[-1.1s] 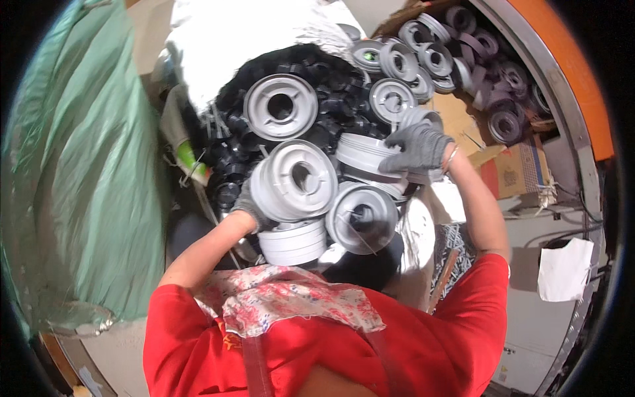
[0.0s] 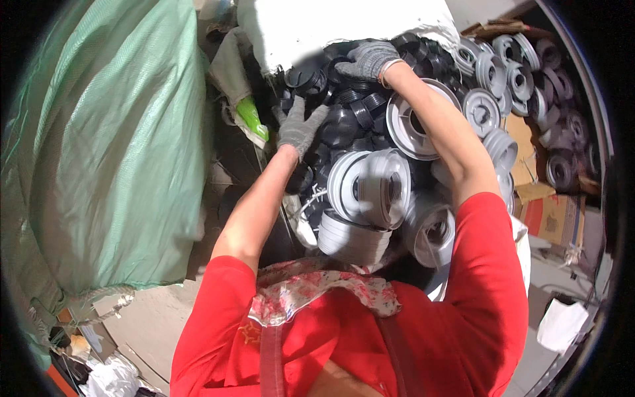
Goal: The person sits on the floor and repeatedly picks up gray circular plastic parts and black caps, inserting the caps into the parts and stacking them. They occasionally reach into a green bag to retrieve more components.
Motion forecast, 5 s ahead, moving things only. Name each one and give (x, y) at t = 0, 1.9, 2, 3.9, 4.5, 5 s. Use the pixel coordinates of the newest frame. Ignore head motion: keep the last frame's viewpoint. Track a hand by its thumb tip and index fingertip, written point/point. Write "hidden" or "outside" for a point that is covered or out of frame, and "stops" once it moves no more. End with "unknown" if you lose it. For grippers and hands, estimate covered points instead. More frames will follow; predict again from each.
gray round plastic lid: (350, 244) (334, 213) (334, 213) (299, 215) (292, 213) (295, 217)
gray round plastic lid: (355, 226) (361, 247) (362, 248) (343, 266) (334, 272) (335, 283)
left hand: (325, 109)/(297, 94) (336, 288)/(330, 245) (336, 288)/(331, 245) (316, 258)/(316, 228) (304, 257)/(305, 236) (313, 266)/(309, 234)
right hand: (343, 65)/(355, 54) (356, 275)/(357, 264) (355, 276)/(356, 264) (339, 272)/(349, 258) (335, 262)/(335, 249) (341, 258)/(341, 248)

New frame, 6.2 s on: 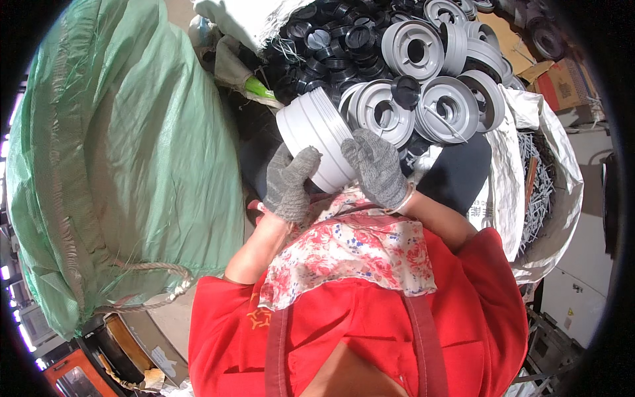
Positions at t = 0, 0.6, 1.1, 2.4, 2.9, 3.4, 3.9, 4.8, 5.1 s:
gray round plastic lid: (309, 145) (268, 141) (273, 124) (319, 146) (310, 128) (311, 135) (331, 160) (337, 163) (337, 163)
gray round plastic lid: (331, 133) (370, 152) (395, 165) stops
gray round plastic lid: (385, 113) (385, 113) (385, 113) (385, 113) (385, 113) (385, 113) (379, 113) (292, 126) (314, 122)
black plastic cap: (405, 91) (405, 91) (398, 89) (329, 146) (332, 131) (327, 137) (333, 159) (336, 158) hidden
black plastic cap: hidden hidden hidden hidden hidden hidden hidden (305, 96) (322, 123)
left hand: (311, 148)/(310, 131) (260, 166)/(268, 147) (287, 140)/(273, 126) (304, 148)/(320, 131) (331, 165)/(315, 137) (331, 174)/(320, 152) (355, 194)/(346, 164) (274, 128)/(283, 119) (300, 135)/(307, 122)
right hand: (349, 165)/(338, 143) (376, 176)/(384, 166) (399, 102)/(393, 67) (344, 163)/(315, 139) (339, 157)/(336, 141) (342, 154)/(324, 112) (391, 101)/(378, 72) (318, 113)/(317, 107) (325, 143)/(314, 101)

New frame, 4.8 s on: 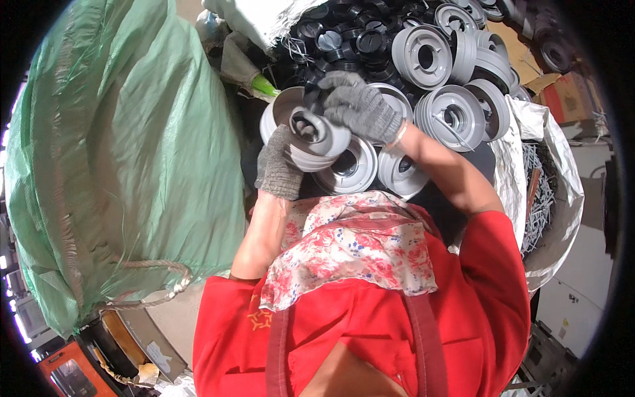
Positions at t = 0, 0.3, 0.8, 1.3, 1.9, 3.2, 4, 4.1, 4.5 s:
gray round plastic lid: (405, 170) (405, 170) (405, 170) (405, 170) (405, 170) (405, 170) (408, 166) (407, 164) (385, 105)
gray round plastic lid: (305, 129) (329, 127) (325, 129) (345, 169) (358, 171) (358, 171) (358, 171) (358, 171) hidden
gray round plastic lid: (389, 105) (389, 105) (389, 105) (377, 113) (314, 87) (347, 136) (360, 169) (359, 167) (361, 175)
black plastic cap: (316, 98) (333, 126) (337, 132) (343, 173) (347, 158) hidden hidden hidden hidden
black plastic cap: hidden hidden hidden hidden hidden (352, 139) (361, 169) (359, 166) (359, 171)
left hand: (282, 128)/(291, 120) (309, 137)/(316, 124) (329, 147)/(318, 128) (355, 203)/(350, 173) (297, 96)/(299, 87) (329, 142)/(336, 122) (352, 210)/(357, 177) (355, 209)/(358, 179) (358, 160)/(344, 126)
right hand: (328, 116)/(327, 109) (333, 146)/(325, 104) (333, 151)/(336, 120) (384, 92)/(380, 83) (359, 63)/(356, 59) (348, 157)/(335, 117) (397, 137)/(394, 129) (400, 133)/(399, 130) (403, 72)/(398, 58)

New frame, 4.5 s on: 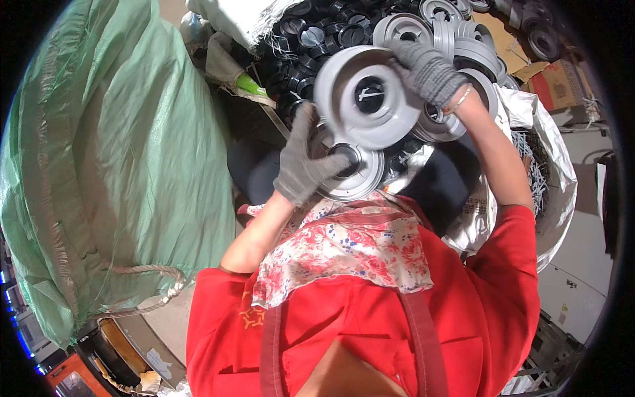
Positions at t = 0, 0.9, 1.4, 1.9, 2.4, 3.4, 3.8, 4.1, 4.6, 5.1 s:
gray round plastic lid: (368, 96) (306, 101) (331, 115) (325, 119) (351, 165) (361, 173) stops
gray round plastic lid: (403, 38) (403, 38) (403, 38) (403, 38) (406, 40) (303, 79) (321, 97) (328, 105) (327, 108) (334, 128)
black plastic cap: hidden (340, 80) (333, 118) (336, 122) (351, 167) (354, 171) (354, 171) (354, 171) (354, 171) hidden
black plastic cap: hidden hidden hidden hidden hidden (313, 85) (325, 103) (333, 111) (334, 115) hidden
left hand: (344, 154)/(328, 120) (302, 110)/(302, 97) (312, 123)/(322, 107) (322, 131)/(322, 109) (350, 201)/(350, 160) (279, 95)/(293, 82) (301, 112)/(310, 93) (312, 120)/(318, 97) (321, 122)/(321, 96) (344, 183)/(343, 135)
right hand: (387, 63)/(381, 50) (347, 104)/(347, 94) (346, 139)/(322, 101) (334, 137)/(328, 106) (384, 59)/(402, 27) (325, 90)/(321, 80) (337, 117)/(311, 79) (352, 128)/(320, 99) (348, 130)/(322, 96) (382, 86)/(373, 56)

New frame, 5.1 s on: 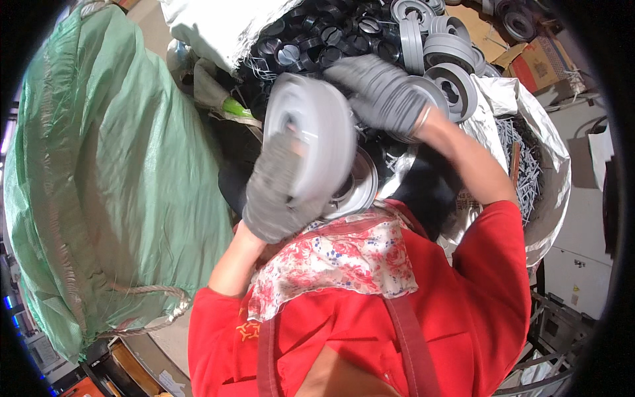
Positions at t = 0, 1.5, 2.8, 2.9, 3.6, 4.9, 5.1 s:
gray round plastic lid: (311, 141) (332, 169) (332, 169) (332, 169) (332, 169) (332, 169) hidden
gray round plastic lid: (419, 105) (303, 73) (265, 82) (267, 81) (288, 82) (348, 177) (351, 174)
gray round plastic lid: (427, 100) (329, 70) (367, 117) (367, 117) (367, 117) (363, 113) (351, 67)
black plastic cap: hidden hidden hidden hidden (302, 81) (349, 177) (352, 174)
left hand: (326, 193)/(319, 147) (310, 70)/(309, 68) (267, 84)/(256, 73) (267, 86)/(257, 75) (275, 98)/(282, 80) (323, 207)/(326, 165) (281, 105)/(269, 84)
right hand: (359, 94)/(347, 66) (334, 78)/(333, 77) (356, 54)/(363, 41) (356, 53)/(362, 41) (302, 98)/(293, 52) (380, 95)/(383, 92) (377, 53)/(378, 52)

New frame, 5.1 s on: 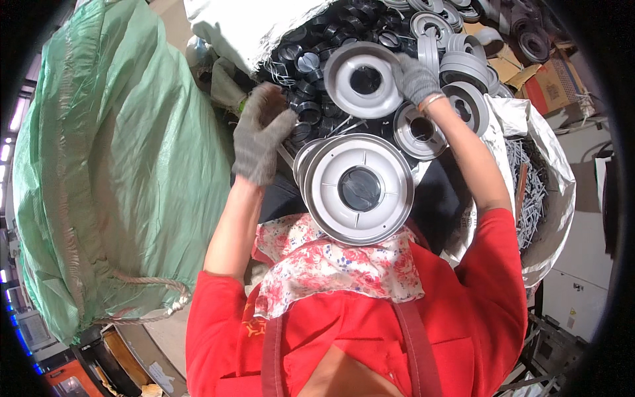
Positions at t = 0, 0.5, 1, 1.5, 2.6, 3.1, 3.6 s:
gray round plastic lid: (364, 79) (286, 92) (288, 78) (291, 80) (278, 95) (302, 71) (304, 72)
black plastic cap: hidden (361, 68) (299, 65) (302, 83) (291, 93) hidden hidden
left hand: (295, 115)/(284, 93) (271, 94)/(276, 88) (268, 76)/(282, 68) (275, 89)/(283, 77) (258, 86)/(271, 83) (317, 125)/(293, 77) (287, 135)/(282, 86)
right hand: (390, 67)/(391, 65) (348, 67)/(365, 64) (305, 78)/(307, 53) (306, 99)/(288, 57) (311, 113)/(290, 73) (311, 75)/(295, 60) (331, 62)/(305, 58)

